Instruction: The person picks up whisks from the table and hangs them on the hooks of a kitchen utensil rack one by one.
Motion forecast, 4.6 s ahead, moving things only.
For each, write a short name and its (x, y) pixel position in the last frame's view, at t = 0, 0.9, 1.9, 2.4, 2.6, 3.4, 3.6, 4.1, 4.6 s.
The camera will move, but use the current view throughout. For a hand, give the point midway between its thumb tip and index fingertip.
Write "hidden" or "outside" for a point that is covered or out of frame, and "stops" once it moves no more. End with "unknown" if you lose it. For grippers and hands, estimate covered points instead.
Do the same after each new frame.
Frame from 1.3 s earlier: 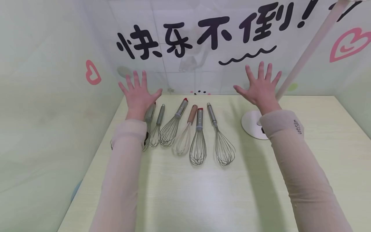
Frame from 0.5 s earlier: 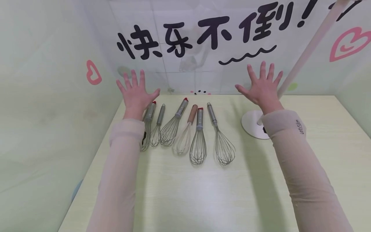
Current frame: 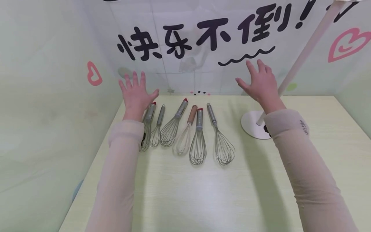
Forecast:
left hand: (146, 81) (168, 84) (202, 99) (213, 107) (214, 108) (213, 114) (213, 116) (211, 118) (210, 118)
right hand: (237, 70) (261, 42) (307, 51) (299, 58) (293, 60) stops

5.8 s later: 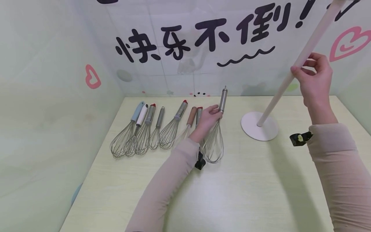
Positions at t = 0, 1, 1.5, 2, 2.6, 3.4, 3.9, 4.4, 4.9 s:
all-steel whisk with hanging loop: (219, 120) (219, 111) (217, 105) (216, 101) (214, 96) (213, 90) (215, 82) (216, 76) (219, 74)
white utensil rack with hooks: (296, 69) (296, 68) (296, 68) (295, 68) (286, 68) (267, 69) (258, 70) stops
left hand: (214, 110) (216, 97) (214, 91) (213, 87) (211, 81) (210, 74) (212, 67) (214, 60) (218, 56)
right hand: (291, 61) (291, 61) (290, 63) (289, 62) (281, 64) (260, 66) (251, 67) stops

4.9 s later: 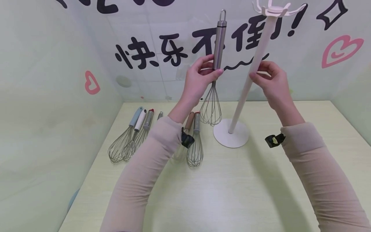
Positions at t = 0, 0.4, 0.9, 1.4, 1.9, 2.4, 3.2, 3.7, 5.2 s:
all-steel whisk with hanging loop: (214, 79) (217, 76) (221, 73) (222, 71) (224, 72) (225, 75) (230, 79) (230, 79) (239, 76)
left hand: (213, 62) (217, 58) (224, 53) (226, 52) (229, 55) (230, 60) (232, 64) (231, 64) (204, 94)

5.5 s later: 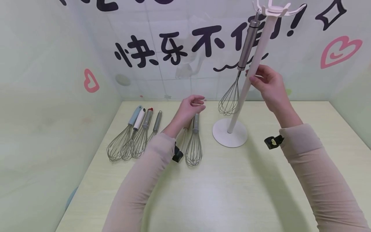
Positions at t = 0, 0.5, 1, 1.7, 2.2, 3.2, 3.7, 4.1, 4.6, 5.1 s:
all-steel whisk with hanging loop: (238, 77) (238, 77) (238, 77) (238, 77) (238, 77) (238, 77) (238, 77) (238, 77) (232, 72) (228, 71)
steel whisk with red cap: (195, 136) (195, 136) (195, 136) (197, 134) (198, 132) (205, 124) (206, 122) (207, 119) (208, 115) (208, 108)
white utensil rack with hooks: (250, 76) (250, 76) (251, 76) (251, 76) (251, 75) (251, 70) (251, 70) (250, 70) (246, 71) (240, 71)
left hand: (200, 102) (196, 113) (195, 120) (193, 123) (194, 123) (196, 122) (195, 120) (194, 118) (194, 114) (192, 107)
right hand: (243, 73) (243, 73) (244, 73) (244, 74) (244, 73) (245, 68) (244, 68) (245, 68) (239, 68) (233, 69)

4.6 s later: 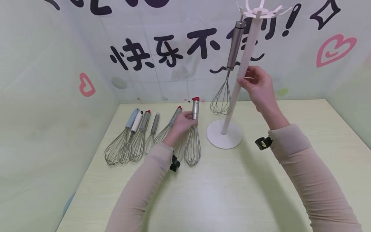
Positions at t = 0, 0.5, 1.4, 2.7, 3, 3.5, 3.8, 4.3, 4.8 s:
steel whisk with red cap: (194, 128) (193, 122) (193, 106) (192, 92) (192, 88) (194, 81) (195, 77) (198, 69) (199, 65)
left hand: (190, 117) (187, 111) (187, 94) (187, 78) (187, 74) (190, 68) (191, 64) (194, 54) (196, 49)

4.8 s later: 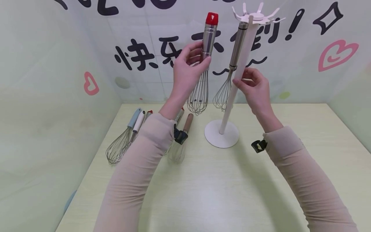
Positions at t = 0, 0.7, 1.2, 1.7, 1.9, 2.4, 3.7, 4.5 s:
steel whisk with red cap: (204, 66) (210, 62) (213, 61) (212, 60) (208, 60) (201, 57) (198, 52) (212, 58)
left hand: (201, 51) (208, 44) (212, 43) (211, 42) (210, 41) (207, 38) (206, 37) (215, 45)

